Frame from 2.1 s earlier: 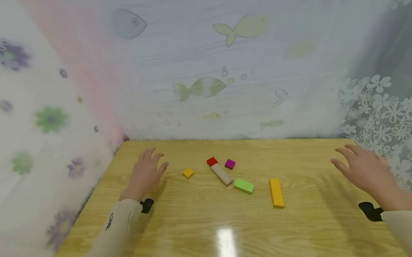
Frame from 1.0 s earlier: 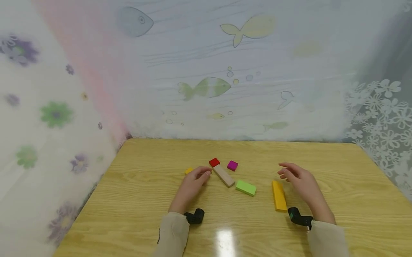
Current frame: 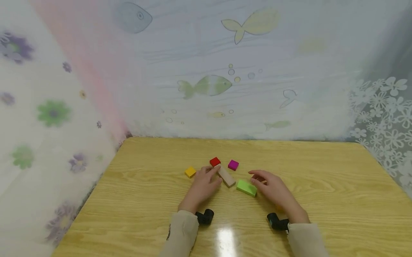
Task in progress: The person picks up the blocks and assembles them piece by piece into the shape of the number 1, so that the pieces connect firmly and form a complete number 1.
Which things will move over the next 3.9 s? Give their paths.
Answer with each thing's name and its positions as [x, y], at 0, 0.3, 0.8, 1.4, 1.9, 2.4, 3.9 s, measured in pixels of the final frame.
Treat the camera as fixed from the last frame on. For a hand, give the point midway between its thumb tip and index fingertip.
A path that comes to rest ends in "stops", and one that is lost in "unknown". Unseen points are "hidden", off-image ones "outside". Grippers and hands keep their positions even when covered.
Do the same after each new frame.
long natural wood block: [225, 176] [225, 176] [227, 177] [227, 177] [227, 181] [229, 190] [229, 210]
left hand: [219, 172] [221, 175] [221, 175] [218, 178] [217, 182] [219, 186] [221, 208]
right hand: [248, 176] [242, 181] [240, 186] [242, 183] [245, 179] [244, 178] [238, 184]

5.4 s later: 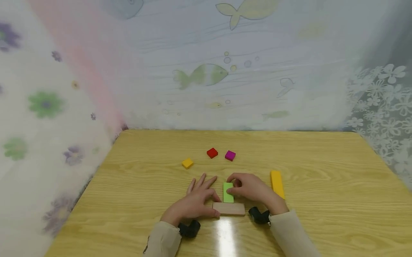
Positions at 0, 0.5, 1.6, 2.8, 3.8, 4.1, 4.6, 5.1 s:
long yellow block: [277, 184] [277, 184] [277, 184] [277, 184] [277, 184] [270, 184] [269, 184] [261, 180]
right hand: [225, 187] [225, 193] [225, 191] [249, 172] [270, 169] [270, 173] [268, 174] [266, 171]

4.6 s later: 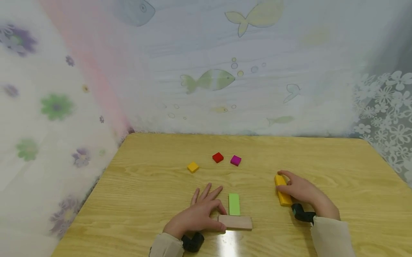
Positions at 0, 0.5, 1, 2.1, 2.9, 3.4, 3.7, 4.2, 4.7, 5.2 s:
long yellow block: [283, 191] [276, 187] [262, 185] [257, 178] [251, 178] [246, 180] [245, 181] [242, 181] [237, 180] [235, 180]
right hand: [274, 180] [272, 177] [260, 174] [256, 167] [248, 169] [244, 170] [242, 172] [240, 171] [236, 172] [234, 173]

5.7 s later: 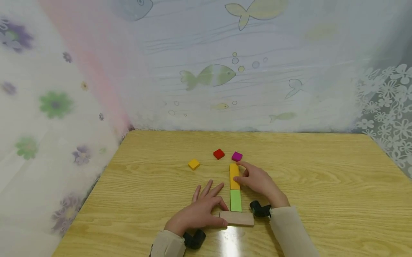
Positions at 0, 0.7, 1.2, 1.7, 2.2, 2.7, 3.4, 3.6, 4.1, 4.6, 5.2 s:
right hand: [233, 171] [233, 172] [232, 173] [233, 173] [233, 174] [233, 174] [231, 174] [231, 173] [232, 173] [233, 173] [243, 166]

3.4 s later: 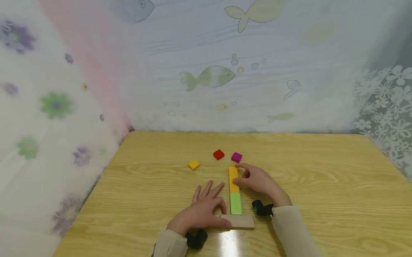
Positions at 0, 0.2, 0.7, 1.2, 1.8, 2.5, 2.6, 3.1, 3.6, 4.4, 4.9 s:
right hand: [231, 174] [231, 173] [232, 174] [233, 173] [242, 166] [245, 158] [244, 157] [240, 155] [238, 155] [235, 157] [236, 158]

